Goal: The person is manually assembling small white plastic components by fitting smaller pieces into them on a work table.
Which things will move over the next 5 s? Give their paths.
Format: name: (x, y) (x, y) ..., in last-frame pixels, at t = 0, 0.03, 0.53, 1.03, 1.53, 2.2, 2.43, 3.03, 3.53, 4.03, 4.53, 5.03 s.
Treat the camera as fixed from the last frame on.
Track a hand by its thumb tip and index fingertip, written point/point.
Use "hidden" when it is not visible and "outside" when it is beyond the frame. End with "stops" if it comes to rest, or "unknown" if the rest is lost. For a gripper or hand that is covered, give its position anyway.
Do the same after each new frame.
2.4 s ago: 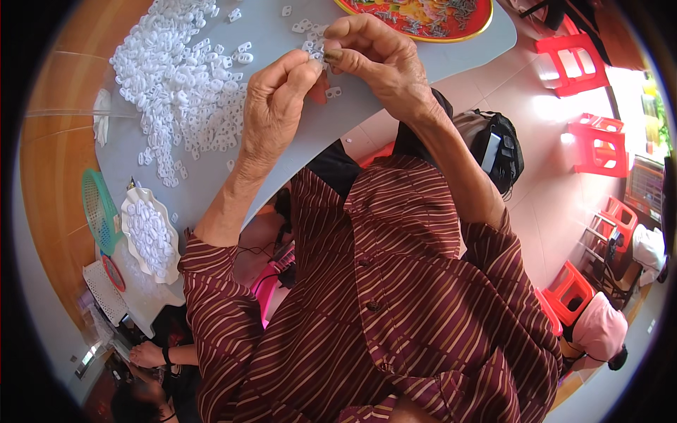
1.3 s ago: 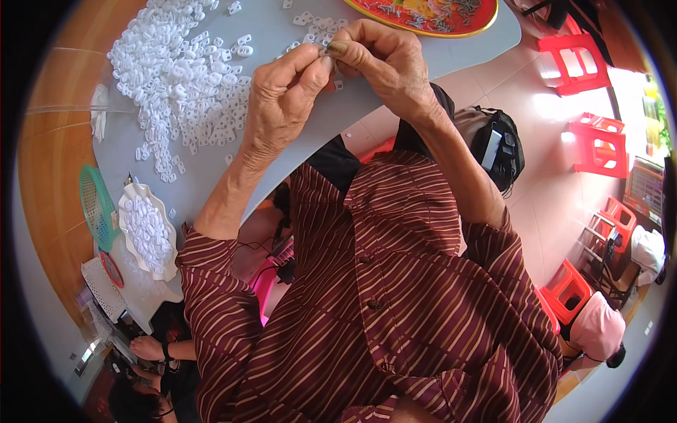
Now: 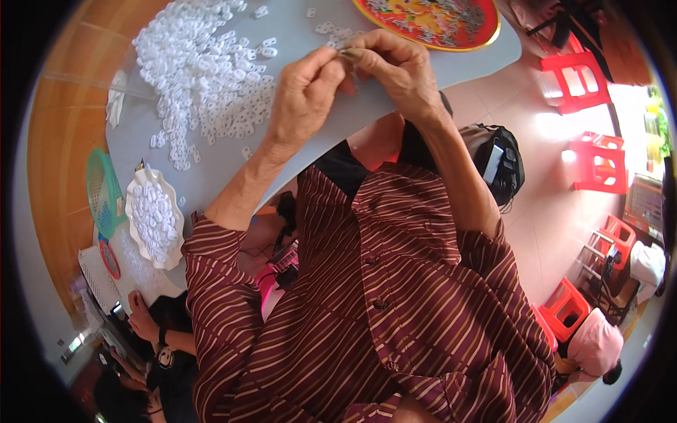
white oval plastic cover: hidden hidden (266, 56) (264, 57) (289, 44) (337, 42) (340, 43) (341, 46) (343, 46) (343, 48) (343, 46) (345, 52)
left hand: (339, 61)/(346, 69) (342, 61)/(348, 68) (260, 59)/(268, 47) (264, 61)/(256, 60) (285, 45)/(284, 41) (325, 35)/(331, 34) (328, 35)/(333, 37) (332, 41)/(333, 40) (334, 43)/(334, 46) (335, 45)/(332, 51) (335, 43)/(331, 55) (339, 48)/(328, 62)
right hand: (352, 51)/(346, 52) (354, 51)/(349, 51) (350, 57)/(343, 58) (346, 61)/(342, 61) (348, 59)/(342, 57) (346, 59)/(349, 36) (344, 62)/(349, 37) (347, 65)/(349, 38) (346, 63)/(348, 41) (348, 60)/(347, 37) (344, 62)/(346, 38) (338, 69)/(342, 45)

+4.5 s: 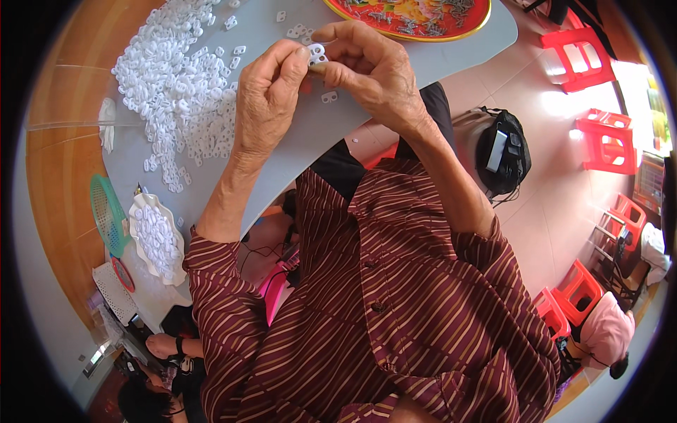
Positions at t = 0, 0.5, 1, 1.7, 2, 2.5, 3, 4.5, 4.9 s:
white oval plastic cover: (315, 50) (319, 55) (318, 60) (320, 68) (314, 61) (312, 64) (323, 59) hidden hidden
white two-hole plastic plate: hidden hidden hidden hidden hidden hidden hidden (268, 39) (281, 45)
left hand: (306, 49)/(305, 61) (311, 53)/(303, 67) (304, 59)/(302, 67) (306, 65)/(306, 67) (301, 56)/(301, 69) (299, 58)/(298, 75) (318, 70)/(317, 80) (290, 62)/(305, 80) (261, 48)/(280, 54)
right hand: (318, 68)/(319, 40) (314, 75)/(315, 48) (314, 77)/(315, 56) (314, 85)/(321, 65) (312, 78)/(315, 58) (315, 79)/(312, 60) (329, 66)/(322, 54) (261, 26)/(257, 21) (289, 44)/(277, 34)

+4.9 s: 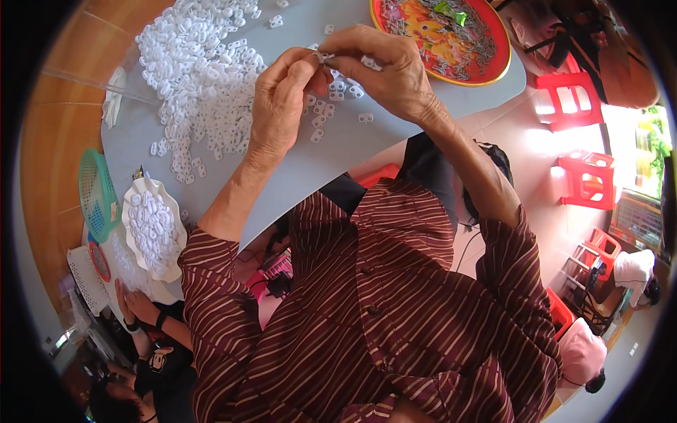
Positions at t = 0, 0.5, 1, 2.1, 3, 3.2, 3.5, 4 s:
white two-hole plastic plate: (324, 57) (317, 66) (318, 76) (316, 71) (325, 72) stops
left hand: (309, 56)/(323, 66) (318, 69)/(323, 72) (316, 75)/(323, 74) (315, 71)/(324, 76) (325, 76)/(327, 78) stops
right hand: (337, 60)/(329, 48) (336, 65)/(333, 60) (428, 14)/(421, 5) (397, 22)/(406, 23) (341, 66)/(334, 51) (341, 69)/(337, 54) (341, 70)/(337, 64) (336, 62)/(336, 64)

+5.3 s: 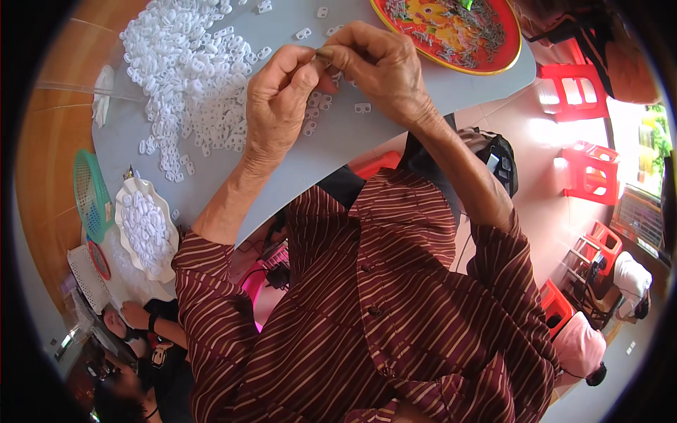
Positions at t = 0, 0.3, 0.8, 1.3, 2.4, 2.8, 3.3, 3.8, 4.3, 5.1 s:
white two-hole plastic plate: (318, 58) (328, 48) (354, 53) (345, 55) (345, 52) (346, 55) (345, 55) (346, 58) (347, 58) (352, 56)
small metal pin: (318, 55) (329, 45) (355, 48) (346, 51) hidden hidden hidden hidden hidden hidden
white oval plastic cover: hidden hidden hidden hidden (339, 37) (345, 43) (343, 43) (347, 48) (346, 54) (352, 52)
left hand: (318, 65)/(325, 64) (299, 48)/(305, 49) (261, 44)/(262, 37) (295, 73)/(300, 57) (330, 37)/(337, 52) (340, 39)/(334, 50) (333, 38)/(330, 50) (336, 42)/(330, 49) (333, 49)/(332, 49) (340, 46)/(337, 53)
right hand: (324, 55)/(326, 52) (340, 52)/(341, 48) (362, 56)/(358, 47) (356, 57)/(350, 50) (358, 54)/(356, 31) (358, 56)/(355, 32) (349, 64)/(347, 31) (344, 69)/(346, 40) (347, 71)/(350, 49) (353, 65)/(351, 46)

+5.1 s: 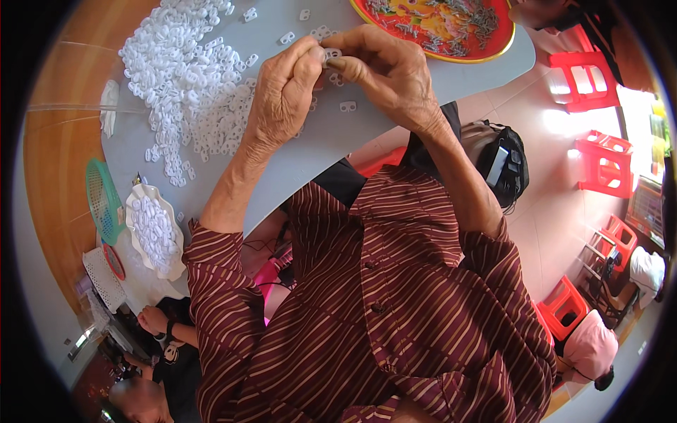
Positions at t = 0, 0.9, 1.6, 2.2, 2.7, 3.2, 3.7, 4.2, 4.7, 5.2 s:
handful of white plastic covers: hidden hidden hidden (199, 65) (252, 52) (232, 68) stops
white two-hole plastic plate: (348, 106) (348, 106) (348, 106) (348, 106) (348, 106) (348, 106) (279, 117) hidden hidden hidden
left hand: (318, 49)/(318, 55) (306, 132)/(305, 130) (318, 111)/(315, 105) (328, 114)/(323, 114) (297, 93)/(295, 86) (255, 75)/(267, 76) (187, 59)/(206, 58) (139, 71)/(169, 65) (122, 83)/(151, 76) (121, 5)/outside
right hand: (332, 66)/(329, 47) outside (241, 41)/(240, 39) (201, 67)/(193, 58) (258, 48)/(253, 46) (355, 104)/(344, 67) (302, 133)/(293, 110) (253, 181)/(243, 171) (280, 134)/(266, 122) (181, 123)/(187, 117)

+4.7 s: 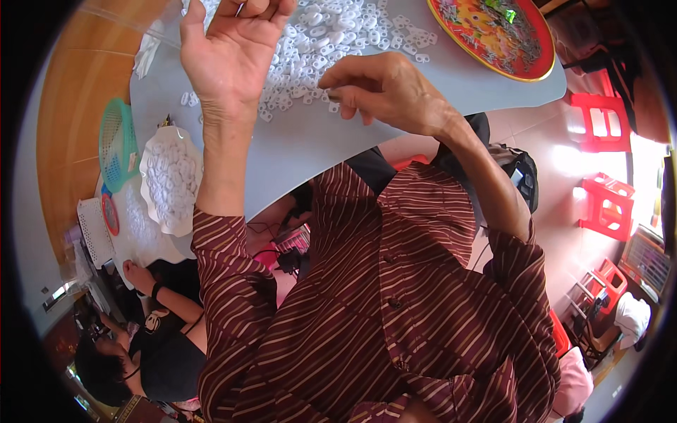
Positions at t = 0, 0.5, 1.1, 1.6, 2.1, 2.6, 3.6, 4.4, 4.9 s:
left hand: (196, 3)/(234, 3) outside outside (351, 99)/(366, 87) (302, 67)/(307, 50) (319, 79)/(329, 63) (352, 85)/(362, 71) (341, 69)/(344, 61) (343, 72)/(343, 64)
right hand: (343, 101)/(329, 87) (256, 55)/(251, 59) (353, 44)/(346, 43) (379, 43)/(377, 22) (331, 47)/(333, 36) (385, 27)/(379, 28) (394, 23)/(385, 15) (367, 48)/(368, 45) (363, 45)/(362, 43)

